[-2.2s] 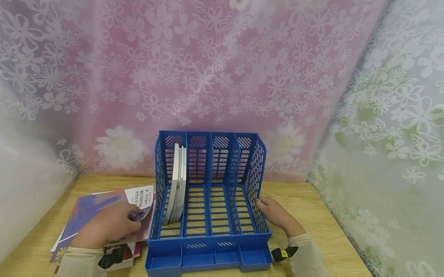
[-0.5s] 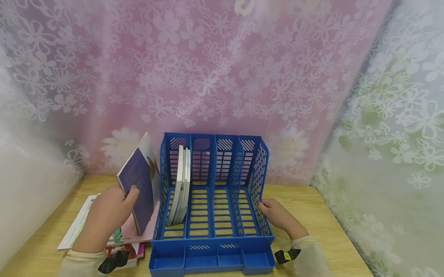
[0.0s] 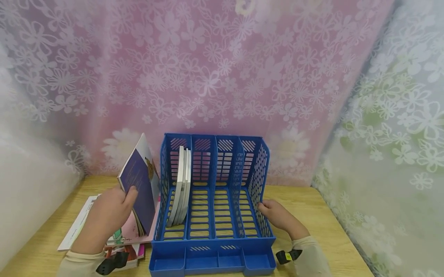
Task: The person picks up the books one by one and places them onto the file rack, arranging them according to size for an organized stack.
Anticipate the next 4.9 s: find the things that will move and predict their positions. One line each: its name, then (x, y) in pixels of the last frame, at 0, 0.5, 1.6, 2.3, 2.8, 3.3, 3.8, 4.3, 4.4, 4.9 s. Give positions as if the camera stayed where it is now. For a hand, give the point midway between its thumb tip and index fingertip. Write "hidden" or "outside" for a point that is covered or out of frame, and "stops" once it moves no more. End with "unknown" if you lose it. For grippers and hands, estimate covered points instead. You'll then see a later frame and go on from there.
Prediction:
purple and white book: (141, 185) (138, 182) (103, 150) (178, 168) (192, 174) (198, 179) (195, 182) (202, 188) (202, 188) (211, 187)
left hand: (140, 190) (138, 189) (107, 176) (181, 189) (195, 200) (201, 204) (198, 202) (204, 204) (206, 203) (217, 200)

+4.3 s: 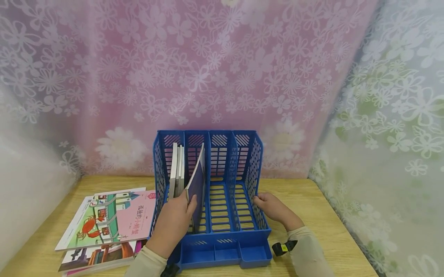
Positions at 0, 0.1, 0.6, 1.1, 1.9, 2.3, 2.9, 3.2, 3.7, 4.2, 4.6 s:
purple and white book: (197, 185) (197, 184) (206, 183) (205, 185) (202, 189) stops
pink picture book bunch: (109, 219) (109, 219) (109, 219) (109, 219) (109, 219) (109, 219) (97, 221) (97, 219) (95, 219) (96, 216) (97, 213)
left hand: (199, 200) (201, 199) (212, 196) (211, 198) (156, 192) (143, 214) (152, 231) (150, 228) (152, 225) (150, 218) (149, 215)

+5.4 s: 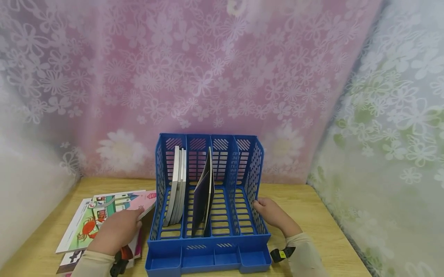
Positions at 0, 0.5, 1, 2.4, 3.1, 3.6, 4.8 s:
pink picture book bunch: (108, 214) (109, 212) (109, 209) (128, 175) (127, 176) (124, 172) (130, 152)
left hand: (149, 216) (149, 215) (144, 207) (127, 187) (127, 187) (124, 183) (132, 179)
right hand: (261, 206) (261, 206) (261, 206) (261, 207) (260, 196) stops

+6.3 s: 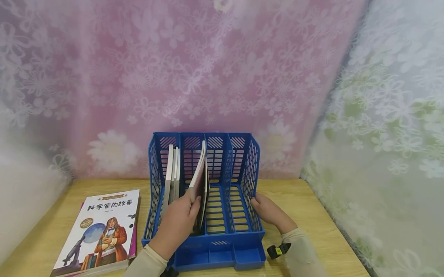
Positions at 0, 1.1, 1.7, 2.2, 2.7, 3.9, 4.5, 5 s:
purple and white book: (206, 189) (206, 187) (204, 187) (192, 191) stops
pink picture book bunch: (198, 181) (204, 182) (202, 182) (179, 183) stops
white book with scientist cover: (101, 232) (101, 232) (101, 232) (101, 232) (101, 232) (96, 225) stops
left hand: (203, 199) (210, 195) (209, 196) (182, 201) (156, 208) (138, 222) (139, 231) (132, 226)
right hand: (253, 193) (254, 194) (253, 194) (254, 195) (254, 195) (258, 204) stops

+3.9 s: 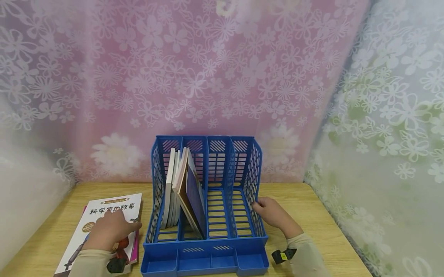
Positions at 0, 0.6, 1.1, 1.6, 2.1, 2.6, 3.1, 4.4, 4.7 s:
white book with scientist cover: (99, 229) (100, 229) (99, 228) (101, 227) (102, 225) (112, 215) (116, 192) (126, 189) (126, 189)
left hand: (140, 226) (141, 235) (134, 230) (140, 226) (138, 227) (132, 214) (122, 190) (135, 190) (135, 191)

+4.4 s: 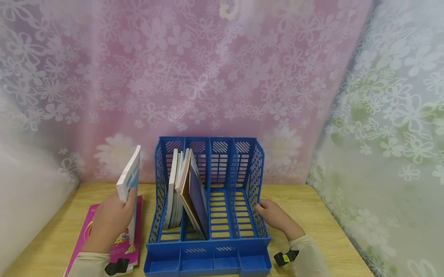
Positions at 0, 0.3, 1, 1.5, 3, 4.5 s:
white book with scientist cover: (130, 189) (130, 188) (123, 187) (99, 177) (227, 180) (227, 181)
left hand: (138, 190) (139, 191) (126, 185) (92, 192) (232, 183) (232, 180)

